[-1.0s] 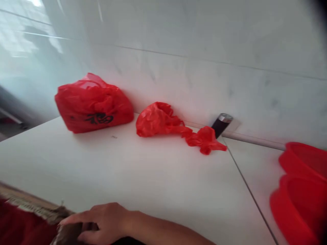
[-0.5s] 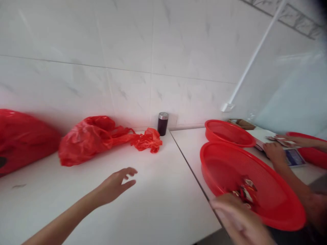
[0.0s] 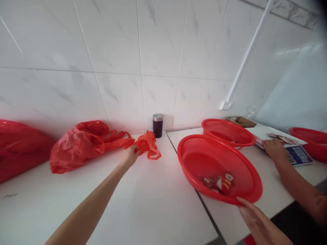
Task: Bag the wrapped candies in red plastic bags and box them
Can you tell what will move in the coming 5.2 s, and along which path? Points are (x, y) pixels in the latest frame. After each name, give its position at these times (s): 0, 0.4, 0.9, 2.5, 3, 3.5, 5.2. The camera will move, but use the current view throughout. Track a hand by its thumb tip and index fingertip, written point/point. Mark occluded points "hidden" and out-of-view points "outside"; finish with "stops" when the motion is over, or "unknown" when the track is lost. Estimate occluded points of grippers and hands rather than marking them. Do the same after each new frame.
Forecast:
small red plastic bag: (148, 145) (143, 171) (145, 169) (138, 208) (149, 204) (158, 199) (157, 203)
red plastic basket with a white label: (219, 169) (208, 164) stops
handful of wrapped candies: (215, 184) (215, 184) (215, 184) (215, 184) (192, 168) (183, 162) (151, 196)
handful of wrapped candies: (228, 179) (228, 179) (228, 179) (228, 179) (228, 179) (228, 179) (188, 166)
left hand: (139, 151)/(139, 152) (127, 185)/(129, 185) (143, 186)/(145, 175) (123, 202)/(126, 208) unknown
right hand: (240, 210)/(237, 200) (165, 192)/(160, 184) (149, 167)/(154, 156) (159, 219)/(152, 200) unknown

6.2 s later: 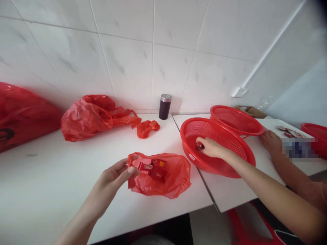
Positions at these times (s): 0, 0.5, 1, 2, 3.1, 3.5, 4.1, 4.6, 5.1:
small red plastic bag: (161, 176) (133, 180) (109, 177) (94, 174) (118, 176) (86, 183) (9, 190) stops
small red plastic bag: (147, 128) (147, 128) (147, 128) (147, 128) (147, 128) (148, 131) (144, 154) (142, 147) (138, 146)
left hand: (135, 167)/(139, 166) (90, 160)/(89, 174) (31, 124)/(38, 120) (112, 133)/(115, 145) (91, 173)/(93, 150) (82, 172)/(87, 168) (141, 148)/(137, 142) (138, 148)/(139, 153) (127, 162)/(117, 154)

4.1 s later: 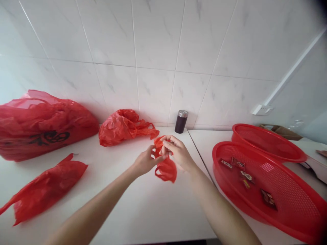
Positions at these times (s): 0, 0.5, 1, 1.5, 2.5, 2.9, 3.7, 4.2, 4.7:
small red plastic bag: (165, 163) (163, 156) (161, 153) (180, 183) (181, 187) (189, 189) (184, 188) (179, 190) (168, 163)
handful of wrapped candies: (233, 163) (233, 163) (233, 163) (233, 163) (216, 149) (178, 176) (178, 176) (178, 176) hidden
handful of wrapped candies: (248, 180) (248, 180) (248, 180) (248, 180) (248, 180) (248, 180) (185, 187) (165, 189) hidden
left hand: (163, 157)/(158, 152) (160, 157)/(159, 162) (150, 169)/(143, 160) (158, 166)/(159, 168) (159, 179)/(150, 169) (160, 171)/(157, 160) (158, 179)/(153, 164) (152, 175)/(151, 162) (103, 148)/(105, 154)
right hand: (165, 140)/(164, 141) (169, 158)/(170, 153) (180, 145)/(184, 146) (195, 151)/(197, 150) (220, 140)/(219, 139) (189, 172)/(181, 163) unknown

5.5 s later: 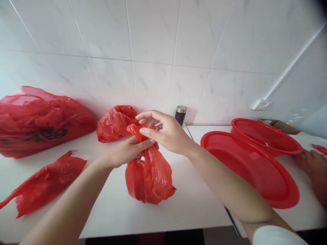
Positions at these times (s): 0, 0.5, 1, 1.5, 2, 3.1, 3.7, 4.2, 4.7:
small red plastic bag: (150, 176) (146, 167) (146, 162) (146, 169) (149, 164) (152, 159) (153, 157) (72, 138) (11, 192)
left hand: (155, 143)/(152, 148) (148, 134)/(148, 143) (142, 153)/(146, 156) (143, 151)/(149, 143) (134, 162)/(138, 162) (138, 158)/(141, 156) (144, 153)/(144, 143) (59, 132)/(53, 132) (31, 151)/(12, 164)
right hand: (144, 131)/(139, 123) (151, 132)/(154, 132) (148, 136)/(143, 133) (150, 144)/(149, 149) (168, 150)/(165, 152) (167, 148)/(167, 149) (170, 147)/(169, 146) (165, 147)/(166, 147) (155, 135)/(154, 132)

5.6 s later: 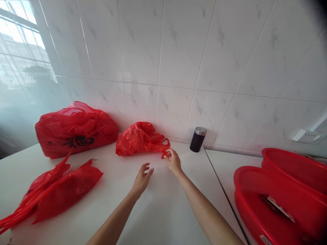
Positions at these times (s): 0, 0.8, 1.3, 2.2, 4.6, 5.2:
small red plastic bag: (161, 146) (167, 193) (174, 187) (159, 216) hidden outside
handful of wrapped candies: (278, 208) (278, 208) (278, 208) (278, 208) (275, 232) (201, 242)
left hand: (153, 169)/(151, 165) (161, 180)/(165, 179) (147, 176)/(143, 167) (135, 180)/(135, 182) unknown
right hand: (165, 157)/(165, 151) (179, 180)/(179, 180) (194, 184)/(197, 186) outside/(179, 242) (263, 235)/(268, 228) outside/(193, 214)

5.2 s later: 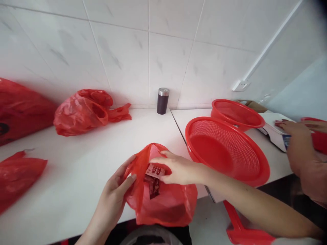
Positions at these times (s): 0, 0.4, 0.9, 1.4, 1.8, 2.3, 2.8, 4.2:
small red plastic bag: (161, 191) (153, 190) (158, 192) (129, 163) (90, 168) (118, 156) (119, 155) (120, 167)
left hand: (137, 171)/(134, 156) (118, 185)/(118, 188) (137, 199)/(142, 192) (15, 131)/(20, 129) outside (38, 139)/(38, 129) (12, 136)/(36, 135) (96, 141)/(107, 138)
right hand: (162, 177)/(151, 161) (177, 183)/(174, 170) (183, 181)/(182, 183) (190, 106)/(188, 107) (155, 92)/(155, 95) (168, 102)/(168, 103) (170, 106)/(169, 106) (109, 136)/(104, 131)

